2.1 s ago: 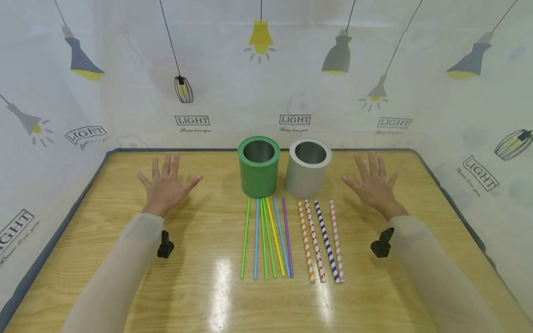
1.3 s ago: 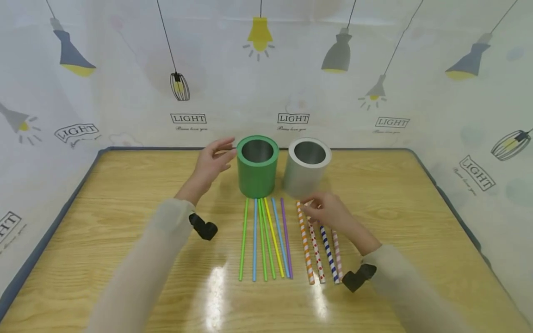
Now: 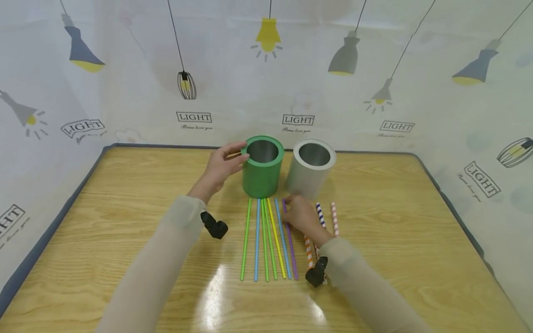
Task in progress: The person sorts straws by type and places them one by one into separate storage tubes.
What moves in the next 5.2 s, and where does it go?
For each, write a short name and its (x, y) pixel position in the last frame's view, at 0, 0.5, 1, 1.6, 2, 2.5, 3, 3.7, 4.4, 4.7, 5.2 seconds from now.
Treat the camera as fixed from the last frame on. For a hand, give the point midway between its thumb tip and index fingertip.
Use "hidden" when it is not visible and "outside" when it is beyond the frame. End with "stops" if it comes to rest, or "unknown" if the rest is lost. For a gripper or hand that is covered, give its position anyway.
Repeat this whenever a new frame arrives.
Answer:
purple plastic straw: (291, 240) (291, 239) (295, 234) (295, 177) (279, 127) (261, 129) (259, 156) stops
right hand: (284, 207) (285, 205) (284, 201) (289, 144) (276, 97) (259, 97) (257, 134) (255, 143) (270, 147) (279, 167) (279, 199)

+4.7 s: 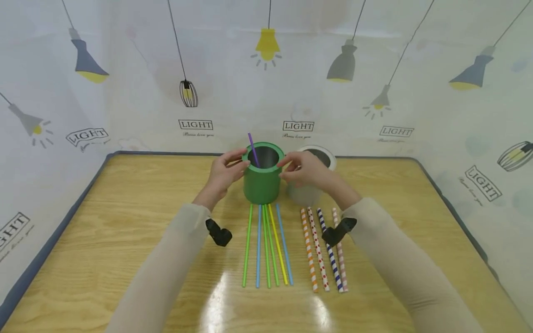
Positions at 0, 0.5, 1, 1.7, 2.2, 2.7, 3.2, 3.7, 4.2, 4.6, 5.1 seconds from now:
blue plastic straw: (284, 244) (284, 244) (284, 244) (284, 243) (282, 243) (282, 243) (288, 241) (289, 226) (284, 204) (279, 174) (267, 132)
right hand: (279, 172) (280, 204) (277, 211) (277, 209) (277, 212) (277, 215) (278, 213) (281, 195) (275, 173) (271, 146) (264, 106)

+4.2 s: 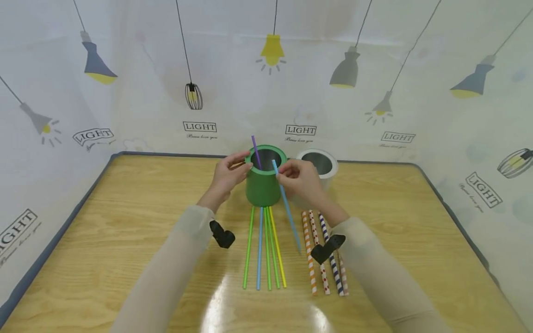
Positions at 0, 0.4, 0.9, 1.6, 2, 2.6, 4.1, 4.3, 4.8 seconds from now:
blue plastic straw: (286, 206) (282, 176) (271, 135) (266, 146) (265, 166) stops
right hand: (278, 176) (274, 149) (268, 109) (263, 120) (262, 142) (260, 149) (277, 203) (276, 210) (274, 216)

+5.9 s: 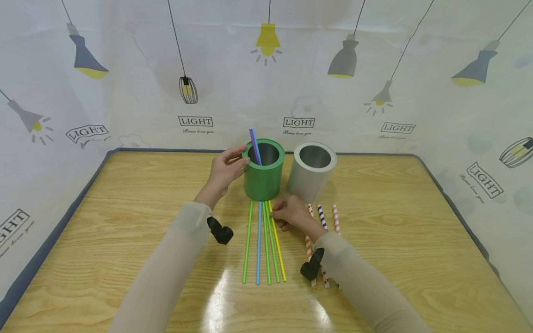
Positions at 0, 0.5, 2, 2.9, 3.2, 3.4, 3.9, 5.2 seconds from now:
yellow plastic straw: (277, 240) (281, 239) (285, 197) (280, 114) (272, 120) (269, 137) (265, 159) (266, 162)
right hand: (273, 212) (273, 213) (284, 171) (282, 91) (272, 97) (268, 114) (264, 139) (264, 143)

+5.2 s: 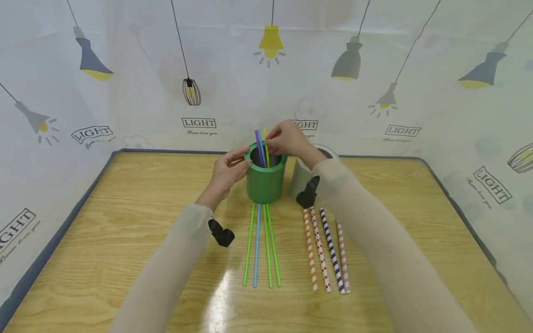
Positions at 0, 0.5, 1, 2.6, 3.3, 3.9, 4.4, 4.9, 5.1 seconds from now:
green plastic straw: (274, 244) (274, 244) (274, 244) (279, 243) (284, 231) (285, 194) (282, 149) (279, 123) (276, 121)
right hand: (266, 144) (275, 163) (277, 202) (272, 220) (277, 205) (283, 169) (284, 126) (282, 102) (280, 98)

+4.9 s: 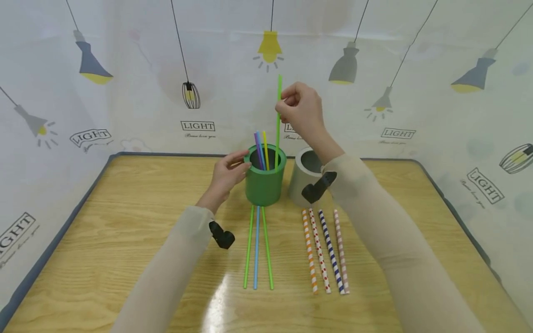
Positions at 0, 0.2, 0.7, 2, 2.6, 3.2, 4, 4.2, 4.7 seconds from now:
green plastic straw: (278, 126) (276, 124) (275, 148) (269, 166) stops
right hand: (281, 105) (279, 102) (276, 127) (270, 147) (273, 157) (275, 192) (266, 219) stops

